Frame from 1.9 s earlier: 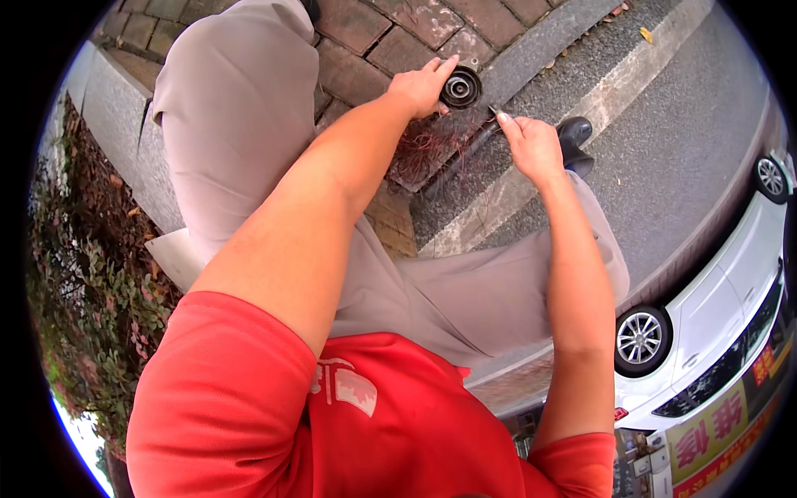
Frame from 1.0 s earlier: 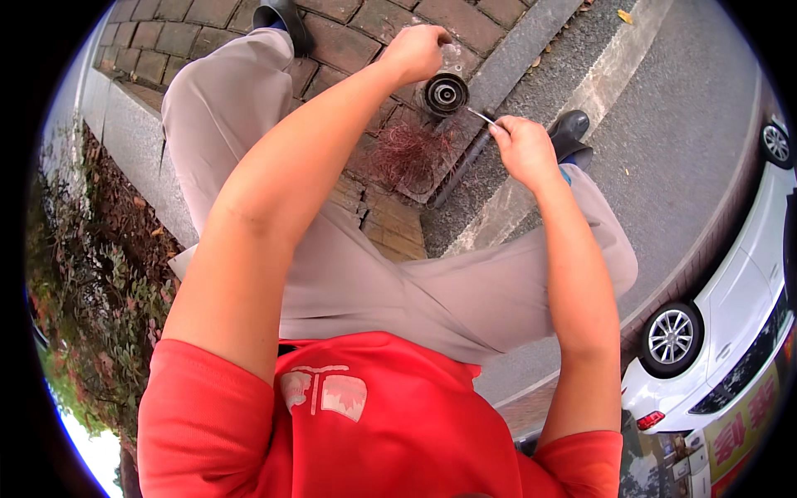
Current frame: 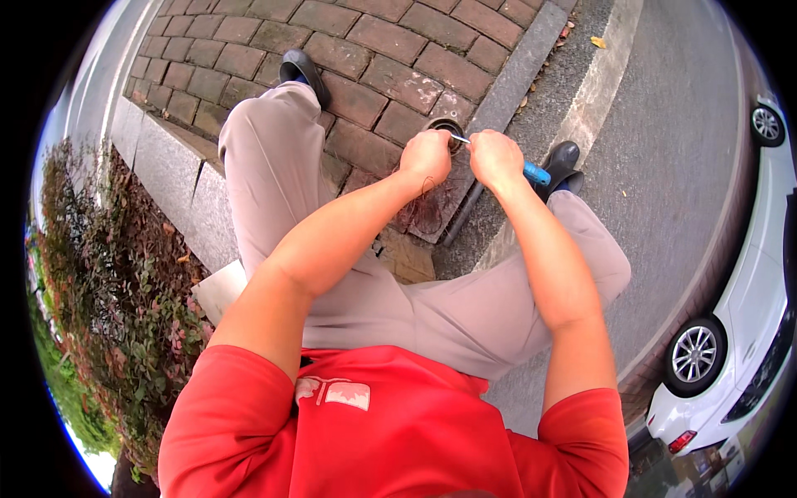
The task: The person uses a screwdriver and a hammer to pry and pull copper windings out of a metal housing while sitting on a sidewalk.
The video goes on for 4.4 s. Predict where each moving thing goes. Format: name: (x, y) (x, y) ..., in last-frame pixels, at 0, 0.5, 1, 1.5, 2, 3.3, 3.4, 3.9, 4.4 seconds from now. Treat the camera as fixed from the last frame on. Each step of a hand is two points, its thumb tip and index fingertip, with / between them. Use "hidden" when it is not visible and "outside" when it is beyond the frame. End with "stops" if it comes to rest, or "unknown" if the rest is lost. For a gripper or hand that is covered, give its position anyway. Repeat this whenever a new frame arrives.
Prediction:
blue-handled screwdriver: (501, 158) (498, 162) (486, 156) (489, 173) (502, 193) (631, 423) (630, 432) (631, 315) (735, 266)
tangle of copper wire: (421, 202) (421, 186) (428, 179) (432, 191) (431, 179) (430, 191) (426, 191) (400, 205) (428, 197)
left hand: (444, 147)/(445, 144) (450, 155)/(452, 149) (426, 138)/(430, 109) (421, 158)/(428, 113) (437, 162)/(436, 118) (440, 158)/(435, 114) (440, 159)/(436, 116) (419, 265)/(439, 262) (394, 244)/(397, 233)
right hand: (472, 147)/(478, 148) (455, 153)/(469, 154) (448, 148)/(452, 150) (446, 159)/(454, 164) (462, 173)/(467, 176) (657, 418)/(646, 395) (643, 431)/(643, 409) (565, 311)/(583, 285) (727, 237)/(727, 227)

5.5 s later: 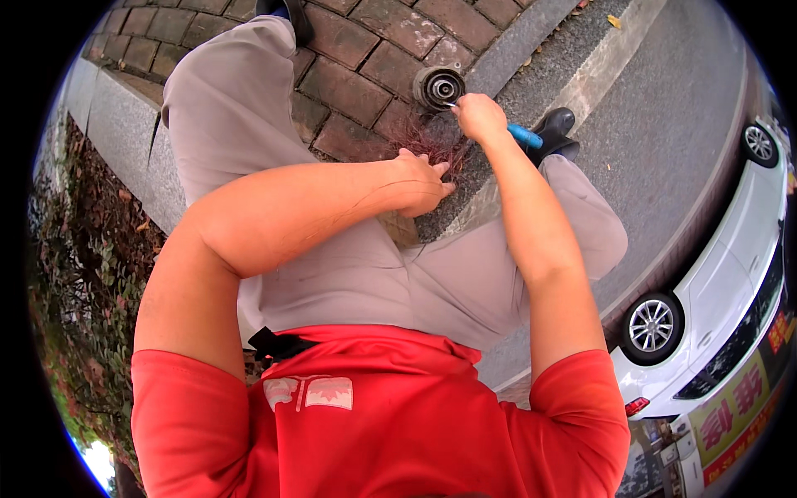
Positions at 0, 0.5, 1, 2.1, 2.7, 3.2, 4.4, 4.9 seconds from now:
blue-handled screwdriver: (496, 124) (496, 123) (492, 121) (499, 135) (498, 134) hidden (523, 194) (539, 171)
tangle of copper wire: (430, 143) (442, 147) (440, 154) (440, 154) (440, 154) (440, 154) (434, 161) (432, 151)
left hand: (408, 199)/(449, 187) (410, 188)/(448, 182) (459, 2)/outside (413, 167)/(425, 123) (428, 166)/(429, 128) (422, 144)/(426, 107) (458, 142)/(462, 136) (463, 118)/(463, 116)
right hand: (459, 111)/(463, 111) (464, 116)/(464, 117) (447, 107)/(463, 110) (462, 115)/(470, 117) (460, 104)/(474, 113) (469, 83)/(475, 98) (474, 176)/(485, 181) (512, 163)/(517, 171)

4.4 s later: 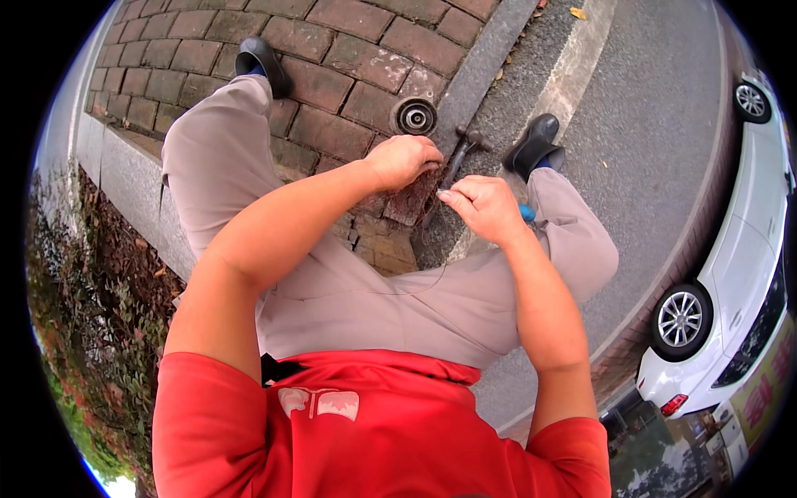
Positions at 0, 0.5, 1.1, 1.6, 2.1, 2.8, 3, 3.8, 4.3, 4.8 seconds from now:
blue-handled screwdriver: (496, 205) (512, 180) (458, 159) (448, 155) (450, 146) (447, 145) (449, 145) (461, 155) (442, 147) (444, 158)
tangle of copper wire: (413, 189) (410, 179) (407, 159) (396, 157) (394, 161) (394, 155) (395, 153) (408, 177) stops
left hand: (431, 167)/(435, 160) (430, 143)/(430, 141) (427, 170)/(433, 169) (428, 175)/(434, 173) (427, 178)/(432, 175) (426, 171)/(430, 171) (425, 170)/(429, 169) (415, 128)/(422, 85) (417, 128)/(424, 87) (419, 138)/(420, 95)
right hand: (442, 196)/(457, 200) (481, 177)/(490, 184) (430, 131)/(440, 135) (431, 121)/(434, 126) (434, 113)/(434, 116) (444, 107)/(439, 112) (445, 106)/(442, 113) (447, 112)/(448, 124) (441, 100)/(436, 106) (431, 112)/(432, 125)

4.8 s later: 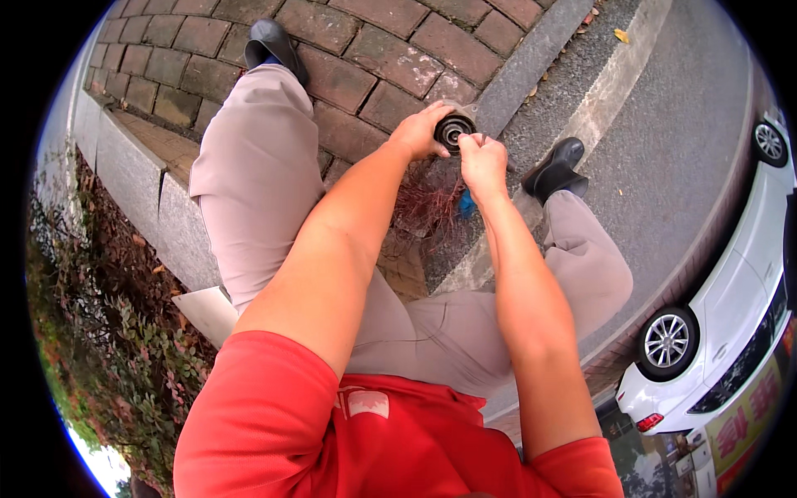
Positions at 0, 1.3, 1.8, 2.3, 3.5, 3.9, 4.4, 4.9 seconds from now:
blue-handled screwdriver: (471, 189) (500, 247) (487, 219) (477, 200) (465, 172) (465, 177) (442, 175) (457, 179)
tangle of copper wire: (428, 207) (451, 204) (429, 222) (424, 182) (406, 173) (417, 172) (446, 196) (446, 196)
left hand: (443, 154)/(449, 107) (440, 131)/(451, 114) (426, 218)/(436, 200) (442, 231)/(450, 209) (444, 222)/(447, 201) (444, 221)/(445, 205) (434, 140)/(451, 96) (444, 147)/(456, 103)
right hand: (462, 136)/(462, 151) (504, 201)/(493, 222) (484, 205)/(475, 204) (480, 155)/(476, 158) (479, 134)/(480, 140) (475, 136)/(470, 142) (453, 138)/(450, 143) (475, 130)/(470, 137)

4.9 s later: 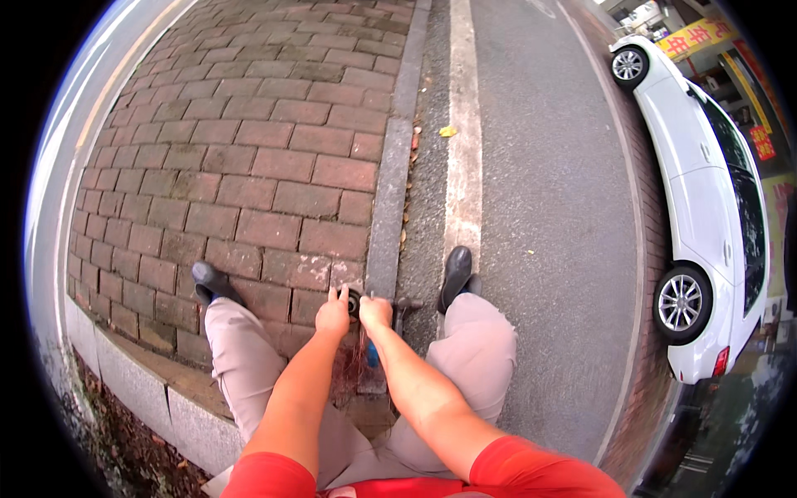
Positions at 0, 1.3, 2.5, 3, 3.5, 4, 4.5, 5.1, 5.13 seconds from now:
blue-handled screwdriver: (372, 339) (384, 398) (388, 368) (370, 401) (371, 403) (370, 368) (370, 336) (342, 344) (341, 345)
tangle of copper wire: (350, 355) (339, 370) (342, 362) (337, 371) (353, 362) (357, 359) (338, 381) (308, 370) (308, 370)
left hand: (351, 321)/(344, 285) (344, 316)/(339, 323) (281, 271)/(290, 245) (315, 394)/(310, 387) (350, 392)/(351, 351) (371, 389)/(362, 353) (343, 377)/(333, 375) (342, 395)/(347, 390) (342, 395)/(346, 390)
right hand: (365, 297)/(367, 303) (360, 414)/(370, 413) (345, 384)/(349, 377) (354, 431)/(353, 423) (348, 429)/(348, 422) (362, 342)/(368, 339) (346, 322)/(351, 318) (325, 314)/(323, 312) (323, 315)/(321, 313)

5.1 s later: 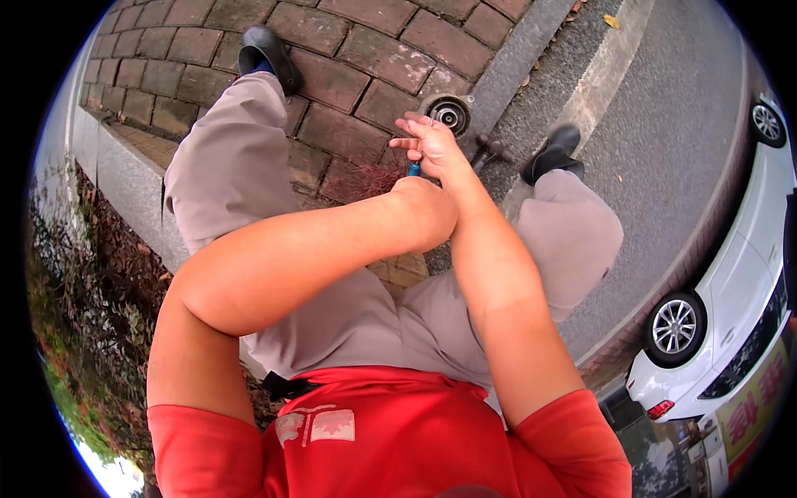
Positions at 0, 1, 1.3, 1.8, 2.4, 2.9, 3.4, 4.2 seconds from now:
blue-handled screwdriver: (417, 163) (456, 182) (465, 206) (450, 262) (454, 214) (455, 187) (440, 183) (469, 192)
tangle of copper wire: (367, 182) (409, 191) (416, 190) (408, 200) (412, 187) (409, 179) (403, 177) (419, 185)
left hand: (411, 233)/(416, 227) (394, 154)/(419, 127) (398, 149)/(419, 126) (446, 155)/(433, 159) (396, 236)/(412, 219) (378, 229)/(406, 222) (371, 220)/(394, 209) (384, 210)/(407, 205)
right hand: (412, 120)/(407, 117) (459, 123)/(452, 131) (459, 155)/(450, 162) (413, 262)/(412, 257) (431, 244)/(426, 239) (449, 144)/(448, 150) (447, 142)/(445, 145) (469, 138)/(470, 144)

